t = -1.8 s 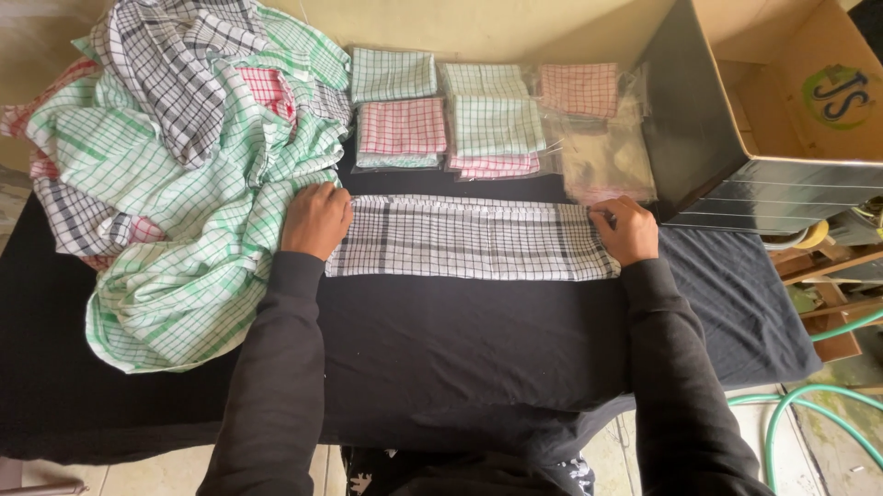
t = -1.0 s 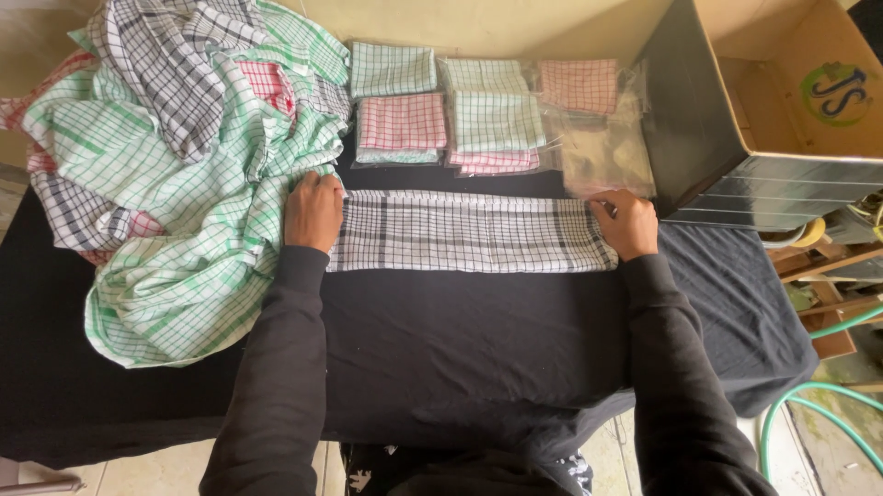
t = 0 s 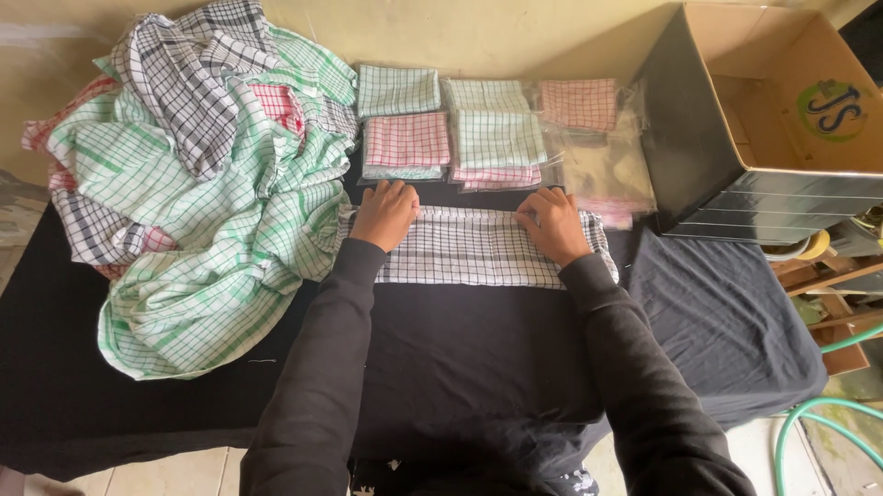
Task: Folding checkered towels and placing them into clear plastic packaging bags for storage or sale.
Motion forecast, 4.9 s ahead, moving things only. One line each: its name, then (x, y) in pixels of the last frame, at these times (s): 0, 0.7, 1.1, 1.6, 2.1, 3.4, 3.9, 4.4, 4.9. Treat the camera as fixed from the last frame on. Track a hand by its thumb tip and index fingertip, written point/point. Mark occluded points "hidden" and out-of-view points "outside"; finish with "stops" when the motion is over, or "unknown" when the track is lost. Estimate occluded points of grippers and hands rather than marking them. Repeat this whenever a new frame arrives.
black-and-white checkered towel: (472, 247) (471, 245) (472, 247) (473, 247) (472, 248) (521, 237) (523, 244) (524, 248) (529, 252)
left hand: (414, 212)/(408, 212) (414, 206)/(408, 204) (460, 248)/(453, 219) (403, 232)/(391, 202) (377, 220)/(360, 207) (486, 277)/(511, 233) (475, 273)/(472, 235) (462, 278)/(483, 252) (476, 286)/(482, 282)
right hand: (518, 218)/(521, 214) (519, 214)/(521, 208) (491, 245)/(493, 211) (549, 251)/(557, 216) (517, 240)/(513, 214) (530, 202)/(522, 196) (564, 222)/(576, 222) (568, 230)/(579, 221) (577, 243)/(589, 234)

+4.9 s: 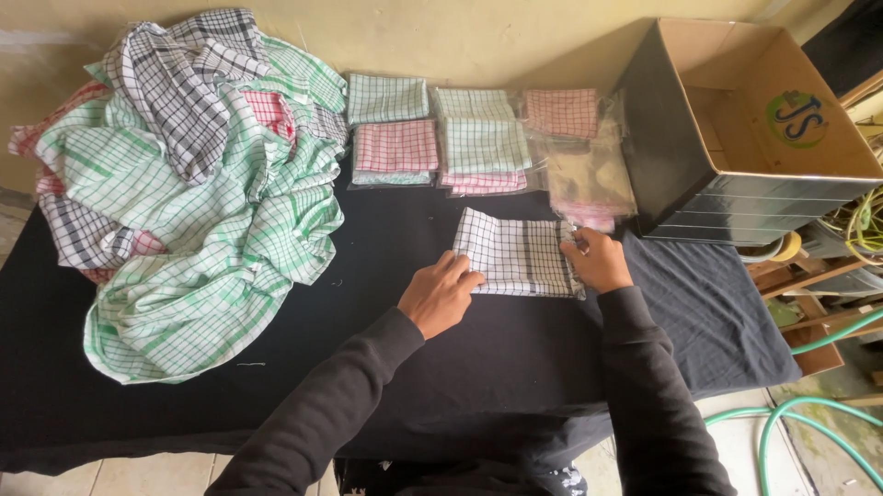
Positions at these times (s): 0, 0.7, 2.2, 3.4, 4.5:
left hand: (465, 288)/(472, 284) (503, 277)/(500, 245) (466, 242)/(464, 211) (468, 243)/(464, 212) (506, 280)/(488, 233)
right hand: (563, 246)/(575, 238) (573, 286)/(583, 289) (560, 245)/(577, 244) (565, 240)/(577, 244) (519, 265)/(528, 230)

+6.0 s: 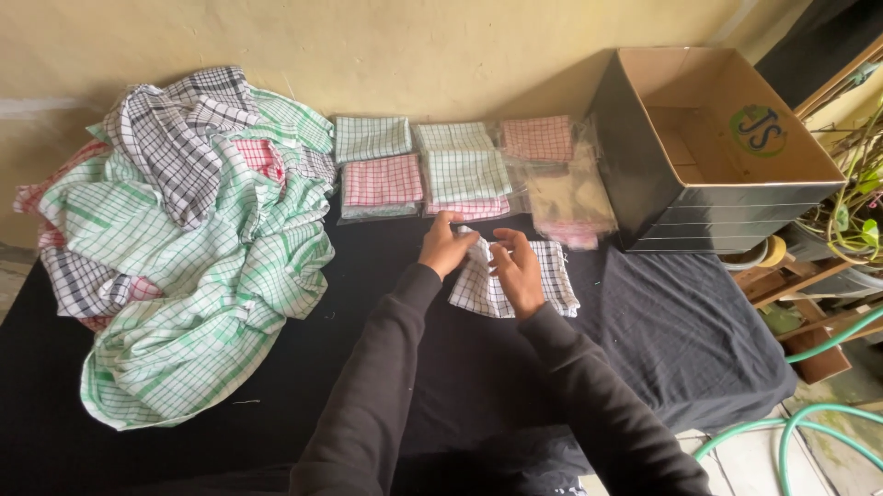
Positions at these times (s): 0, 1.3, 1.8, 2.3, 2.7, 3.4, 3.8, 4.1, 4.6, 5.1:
black-and-white checkered towel: (510, 276) (534, 270) (521, 275) (519, 279) stops
left hand: (480, 235)/(462, 222) (506, 298)/(505, 261) (486, 297)/(496, 283) (490, 311)/(500, 300) (489, 311)/(504, 307) (527, 335)/(541, 313) (534, 352)/(537, 330) (524, 295)/(539, 282) (507, 250)/(500, 251) (509, 251)/(500, 247)
right hand: (495, 247)/(496, 232) (540, 248)/(544, 230) (520, 264)/(507, 251) (535, 285)/(529, 268) (542, 294)/(547, 270) (555, 279)/(555, 257) (508, 290)/(492, 267) (537, 261)/(522, 233) (551, 259)/(551, 244) (554, 258)/(558, 246)

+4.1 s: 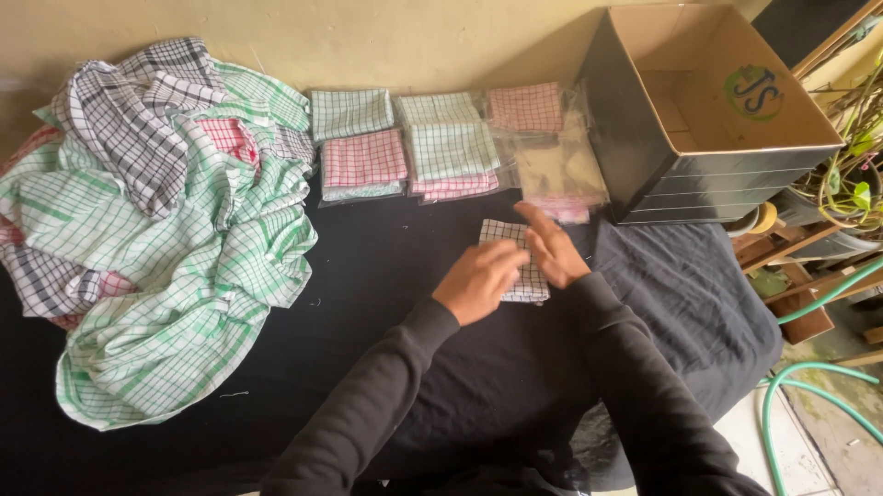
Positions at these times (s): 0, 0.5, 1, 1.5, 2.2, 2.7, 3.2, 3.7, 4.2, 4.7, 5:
black-and-white checkered towel: (513, 260) (513, 260) (512, 260) (468, 243) stops
clear plastic bag: hidden hidden hidden hidden (562, 165) (561, 167) (572, 154) (520, 184) (451, 205) stops
left hand: (516, 270)/(531, 255) (498, 223)/(491, 224) (500, 224)/(491, 221) (457, 208)/(466, 202) (495, 231)/(482, 212) (462, 284)/(479, 258) (474, 228)/(475, 208) (462, 211)/(459, 202) (434, 193)/(418, 179) (430, 191)/(426, 198) (418, 189)/(410, 207)
right hand: (529, 234)/(513, 205) (543, 231)/(544, 215) (546, 230)/(551, 217) (491, 262)/(481, 231) (542, 212)/(550, 183) (554, 202)/(564, 180) (595, 185)/(600, 145) (521, 216)/(512, 163) (510, 230)/(476, 195) (497, 219)/(493, 213) (532, 192)/(505, 195)

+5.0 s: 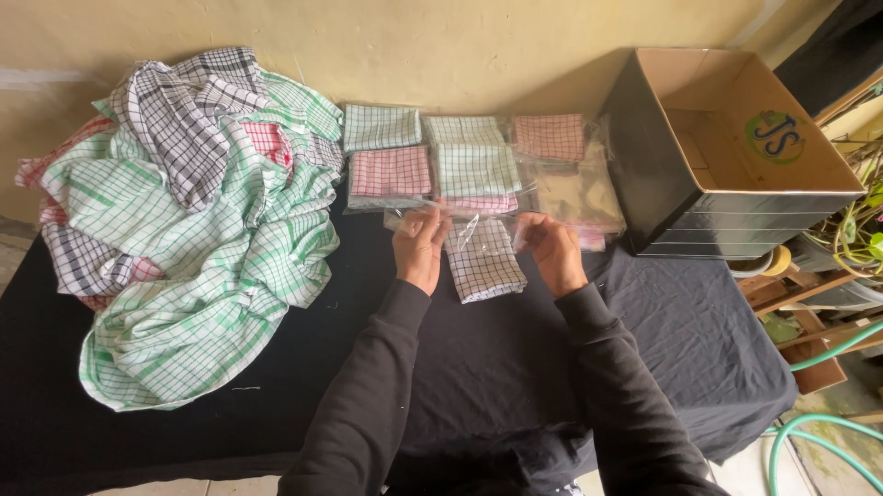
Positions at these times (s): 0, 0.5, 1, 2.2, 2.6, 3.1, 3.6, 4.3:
clear plastic bag: (464, 227) (465, 231) (463, 227) (480, 231) (483, 236) (485, 229) (493, 238) (443, 243)
left hand: (439, 206)/(430, 223) (427, 207)/(418, 214) (432, 205)/(423, 210) (446, 222)/(432, 226) (464, 238)/(459, 217) (452, 228)/(451, 223) (448, 222)/(462, 226) (412, 222)/(414, 183)
right hand: (548, 218)/(522, 218) (520, 220)/(505, 232) (520, 231)/(521, 233) (529, 226)/(529, 230) (533, 236)/(529, 232) (525, 240)/(523, 242) (532, 235)/(511, 232) (453, 294)/(423, 263)

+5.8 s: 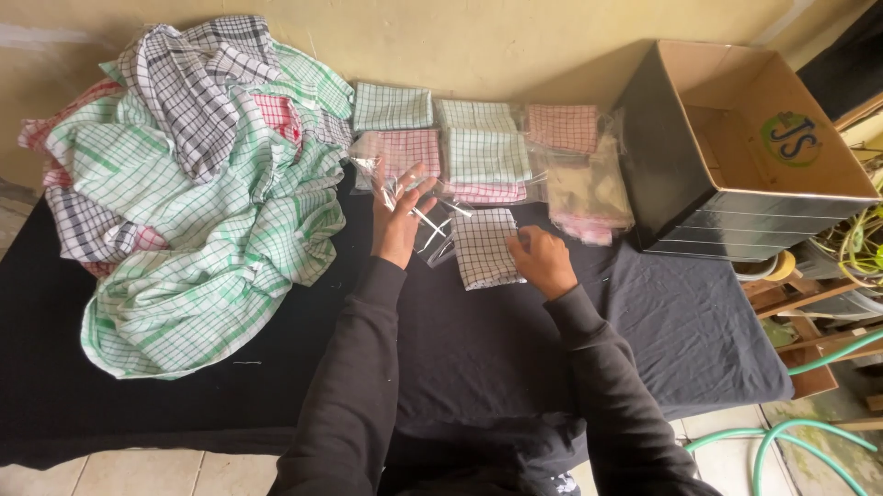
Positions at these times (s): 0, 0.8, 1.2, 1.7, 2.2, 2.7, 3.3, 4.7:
black-and-white checkered towel: (488, 248) (487, 250) (483, 249) (497, 243) (476, 243) (466, 245) (461, 257) (468, 266)
clear plastic bag: (410, 207) (414, 208) (413, 207) (402, 197) (397, 194) (401, 181) (405, 170) (467, 170)
left hand: (419, 190)/(379, 154) (427, 192)/(384, 154) (428, 192)/(382, 154) (410, 188)/(376, 154) (398, 186)/(373, 160) (406, 189)/(392, 158) (408, 188)/(417, 158) (457, 220)/(471, 199)
right hand: (505, 239)/(521, 234) (484, 239)/(522, 244) (474, 245)/(521, 243) (499, 241)/(497, 228) (489, 231)/(477, 221) (486, 217)/(477, 215) (478, 215)/(465, 217) (485, 218)/(482, 243)

